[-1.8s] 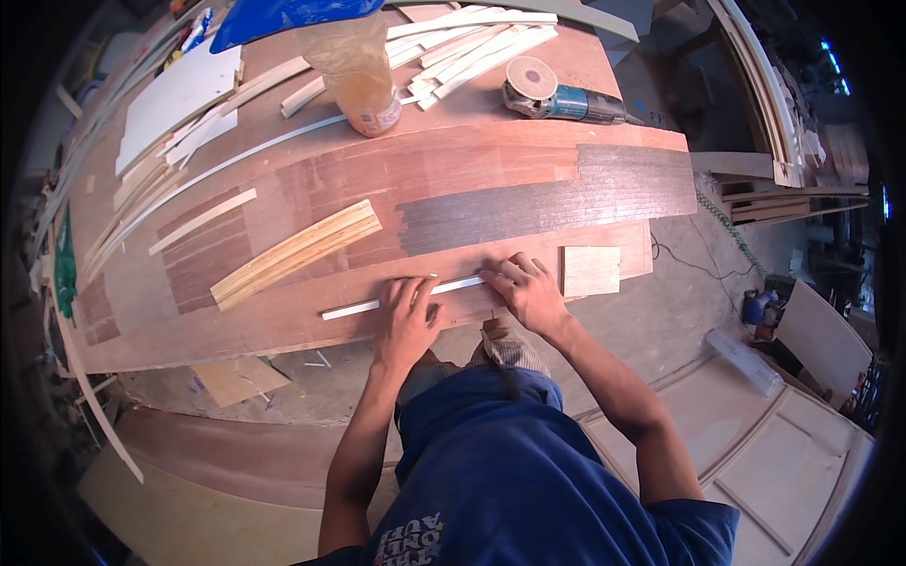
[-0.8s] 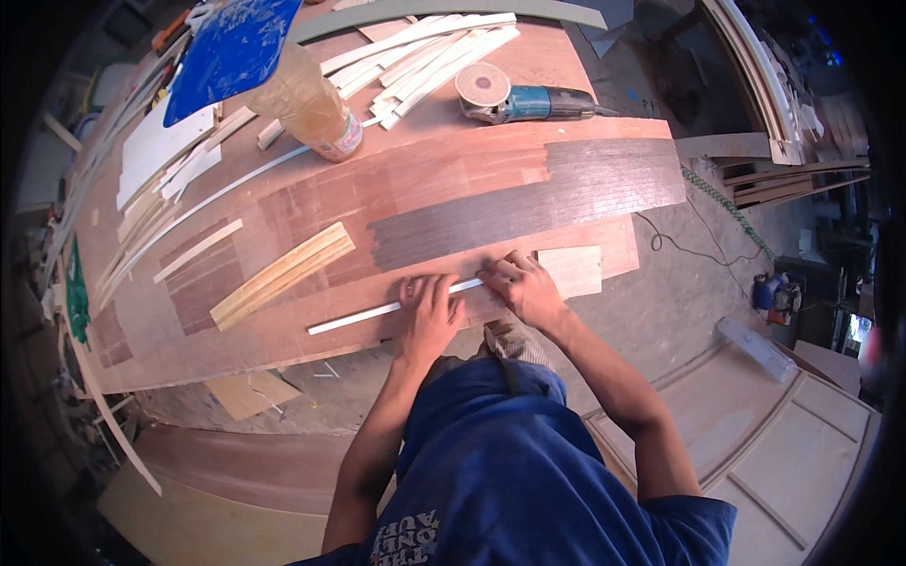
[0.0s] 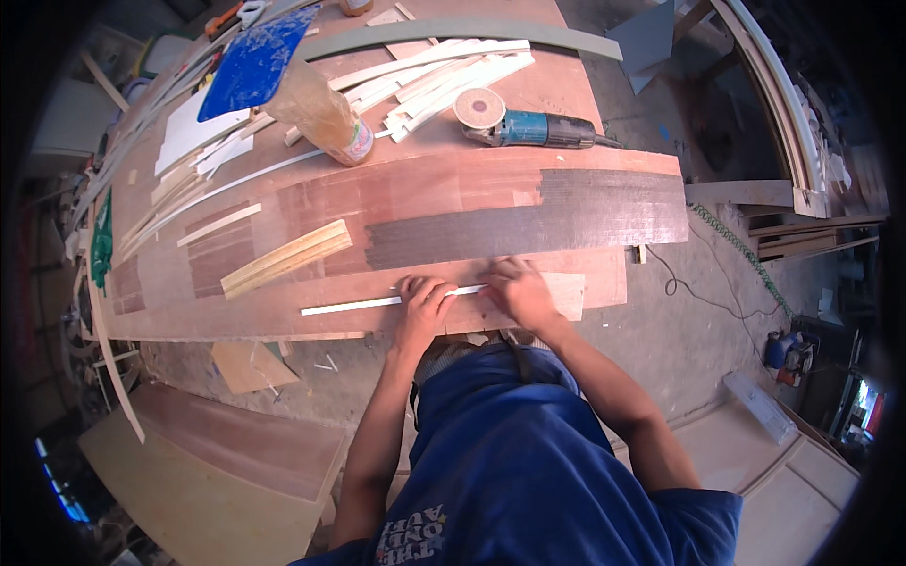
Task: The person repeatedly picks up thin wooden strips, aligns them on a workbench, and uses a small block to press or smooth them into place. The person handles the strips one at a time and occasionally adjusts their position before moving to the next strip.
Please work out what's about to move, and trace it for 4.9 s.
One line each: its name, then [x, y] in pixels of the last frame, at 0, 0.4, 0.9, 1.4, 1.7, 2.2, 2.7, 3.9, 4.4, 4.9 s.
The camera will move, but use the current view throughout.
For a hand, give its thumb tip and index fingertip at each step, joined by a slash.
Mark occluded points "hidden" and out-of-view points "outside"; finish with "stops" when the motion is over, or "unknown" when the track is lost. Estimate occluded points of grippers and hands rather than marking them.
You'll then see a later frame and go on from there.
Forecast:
white-faced thin wooden strip: [399, 300] [391, 298] [389, 288] [391, 277] [408, 274] [426, 263] [418, 268] [394, 294] [381, 293] [386, 297]
small square wooden block: [562, 296] [546, 293] [455, 268] [402, 292] [373, 298] [329, 303] [327, 306] [523, 280] [462, 295] [345, 309]
left hand: [454, 299]/[452, 288] [455, 300]/[460, 280] [489, 288]/[478, 270] [504, 287]/[497, 282] [511, 280]/[493, 260] [517, 272]/[500, 256] [511, 276]/[494, 255] [353, 288]/[338, 323] [355, 283]/[341, 320] [349, 325]/[341, 336]
right hand: [490, 298]/[487, 281] [538, 327]/[531, 273] [455, 302]/[441, 232] [411, 314]/[379, 269] [379, 318]/[348, 274] [334, 324]/[312, 277] [336, 326]/[311, 278] [531, 305]/[497, 257] [476, 314]/[442, 267] [363, 322]/[331, 281]

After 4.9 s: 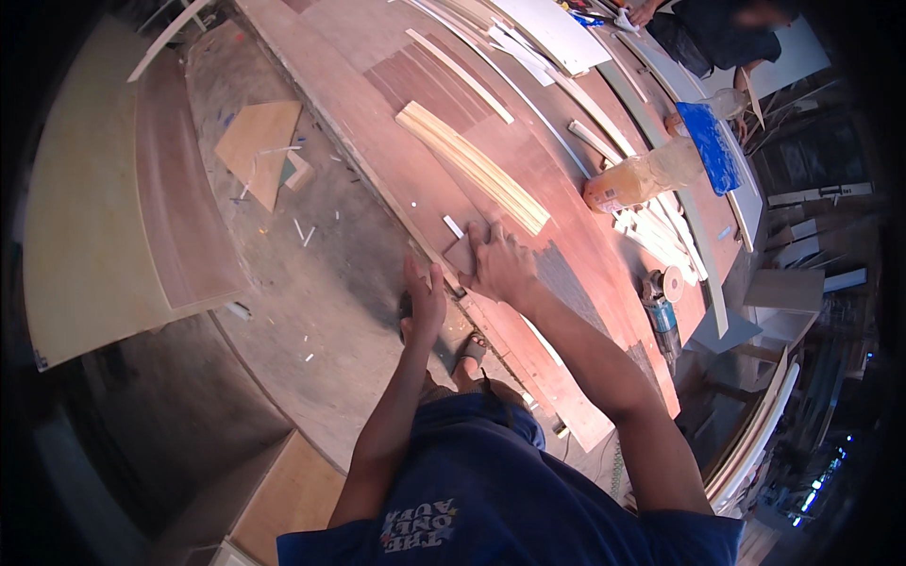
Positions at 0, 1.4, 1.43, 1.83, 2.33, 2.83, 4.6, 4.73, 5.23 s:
white-faced thin wooden strip: [498, 287] [478, 293] [478, 289] [425, 199] [395, 100] [434, 83] [455, 96] stops
small square wooden block: [466, 256] [574, 412] stops
bundle of plywood strips: [474, 166] [474, 166] [474, 166] [474, 166] [474, 166] [474, 166] [458, 129] [458, 113] [395, 35]
thin bare wooden strip: hidden hidden hidden hidden hidden hidden hidden [473, 104] [650, 118]
left hand: [437, 262]/[405, 254] [487, 311]/[500, 302] [485, 306]/[497, 296] [433, 216]/[441, 208] [406, 112]/[414, 105] [444, 102]/[458, 84] [468, 134]/[465, 135] [474, 122]/[472, 118] [397, 35]/[402, 34]
right hand: [461, 278]/[477, 226] [544, 345]/[538, 349] [543, 341]/[540, 346] [495, 252]/[497, 259] [475, 259]/[481, 270] [463, 404]/[459, 415] [479, 194]/[486, 188] [493, 192]/[499, 180] [605, 244]/[619, 222]

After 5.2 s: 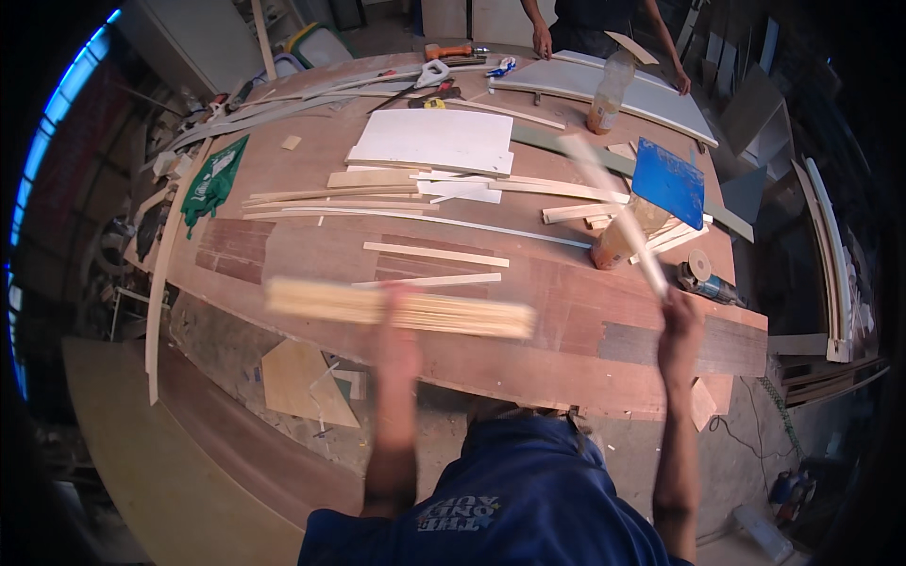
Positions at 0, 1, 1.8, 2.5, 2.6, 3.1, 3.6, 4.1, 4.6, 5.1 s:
bundle of plywood strips: [399, 308] [454, 301] [464, 303] stops
thin bare wooden strip: [619, 212] [558, 356] [602, 381] [613, 383] [613, 383] [613, 383] [616, 380] [606, 375] [597, 373] [579, 369]
flexible white and dark veneer strip: hidden hidden hidden [714, 328] [712, 323] [723, 321] [796, 290] [747, 450] [727, 424] [759, 379]
left hand: [390, 295]/[387, 283] [445, 298]/[437, 322] [514, 355]/[505, 345] [604, 411]/[597, 397] [597, 423]/[588, 410] [573, 446]/[563, 435] [611, 398]/[613, 379] [614, 382]/[614, 369] [593, 391]/[590, 381] [585, 391]/[574, 377]
right hand: [648, 320]/[647, 298] [605, 403]/[606, 393] [636, 392]/[635, 378] [751, 333]/[755, 332] [751, 330]/[754, 330] [764, 315]/[765, 313] [850, 335]/[843, 320] [807, 367]/[803, 360] [773, 373]/[766, 351] [782, 346]/[775, 317]

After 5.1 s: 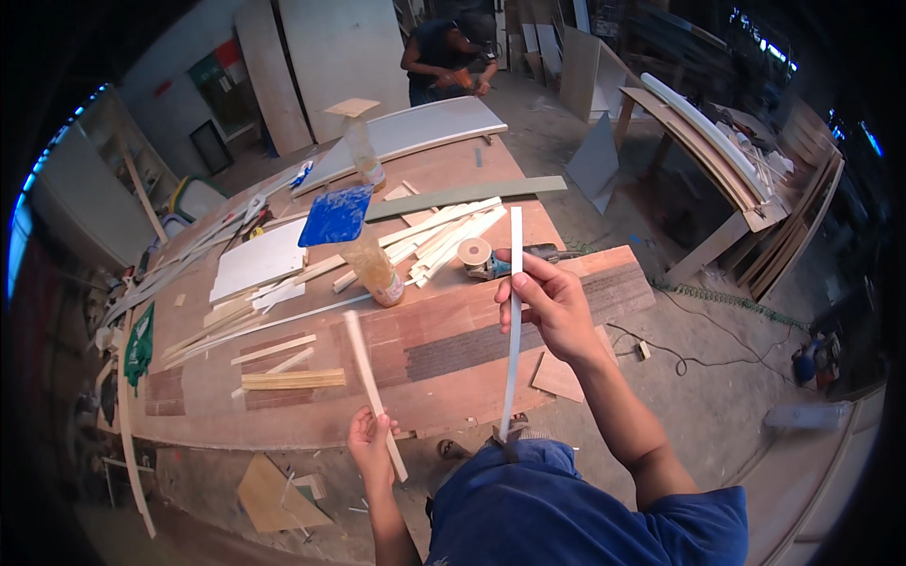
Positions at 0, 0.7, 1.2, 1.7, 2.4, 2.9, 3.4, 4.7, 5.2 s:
thin bare wooden strip: [374, 398] [365, 398] [435, 401] [437, 401] [423, 408] hidden hidden hidden hidden
flexible white and dark veneer strip: [514, 325] [497, 337] [511, 345] [550, 353] [418, 392] [432, 399] stops
left hand: [381, 415]/[372, 406] [373, 415]/[363, 405] [429, 408]/[431, 399] [424, 418]/[409, 398] [380, 431]/[366, 424] [379, 424]/[373, 420] stops
right hand: [513, 275]/[495, 252] [508, 260]/[487, 248] [541, 271]/[529, 261] [533, 286]/[525, 280] [395, 403]/[386, 395] [396, 413]/[391, 405] stops

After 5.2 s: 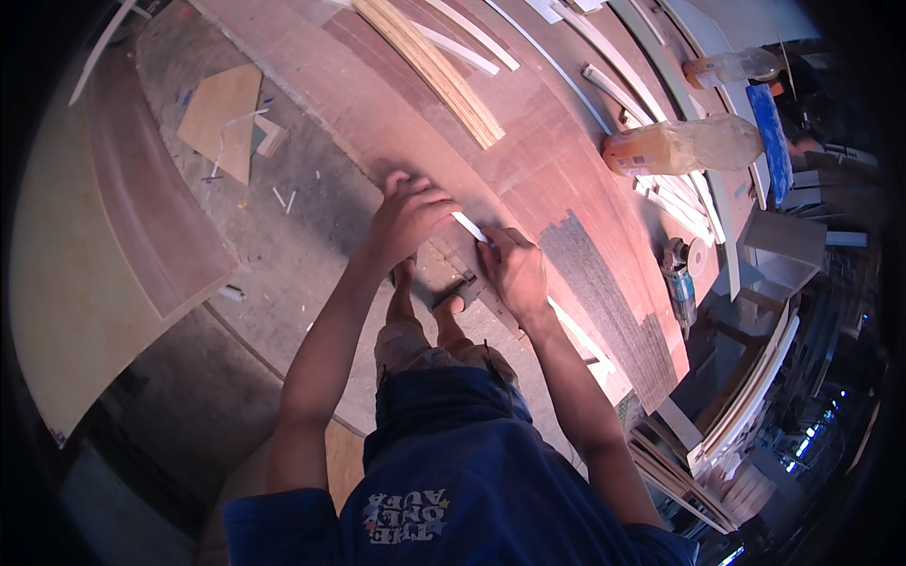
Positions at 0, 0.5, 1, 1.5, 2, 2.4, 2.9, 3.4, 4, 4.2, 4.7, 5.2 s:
left hand: [449, 220]/[454, 208] [444, 218]/[454, 207] [443, 216]/[451, 205] [476, 250]/[503, 228] [485, 244]/[498, 238] [483, 246]/[496, 238] [502, 265]/[514, 259] [499, 268]/[515, 257] [511, 277]/[522, 268] [513, 277]/[522, 268] [523, 287]/[536, 280] [525, 288]/[536, 280]
right hand: [483, 244]/[487, 230] [481, 246]/[483, 232] [499, 264]/[505, 249] [499, 258]/[502, 247] [520, 279]/[528, 267] [516, 279]/[522, 268] [518, 280]/[523, 268] [519, 285]/[525, 273] [536, 300]/[538, 285] [539, 302]/[541, 289] [532, 297]/[534, 286] [540, 305]/[542, 295]

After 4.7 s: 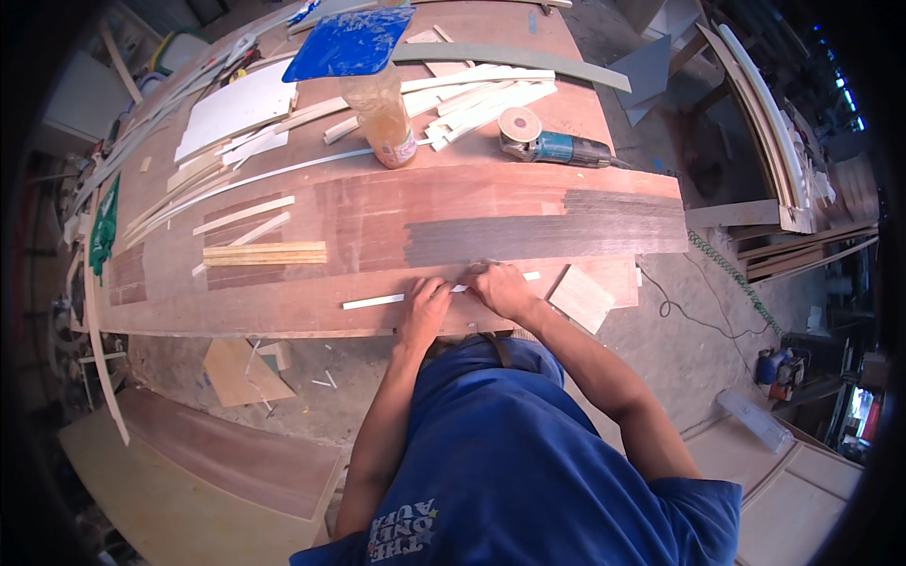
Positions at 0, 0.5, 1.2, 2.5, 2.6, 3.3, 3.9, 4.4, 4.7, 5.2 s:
small square wooden block: [582, 299] [582, 299] [582, 299] [576, 299] [575, 300] [482, 296] [547, 284] [522, 288] [594, 275] [490, 293]
left hand: [451, 295]/[453, 282] [452, 295]/[452, 283] [471, 290]/[471, 282] [476, 296]/[472, 277] [477, 296]/[473, 277] [457, 297]/[457, 286] [445, 299]/[452, 284] [446, 298]/[452, 285] [448, 296]/[454, 283] [454, 292]/[448, 254]
right hand: [472, 292]/[467, 283] [482, 290]/[479, 282] [514, 284]/[509, 275] [575, 328]/[584, 275] [576, 329]/[583, 275] [504, 318]/[470, 269] [567, 306]/[536, 253] [546, 312]/[518, 260] [606, 298]/[575, 255] [508, 310]/[475, 265]

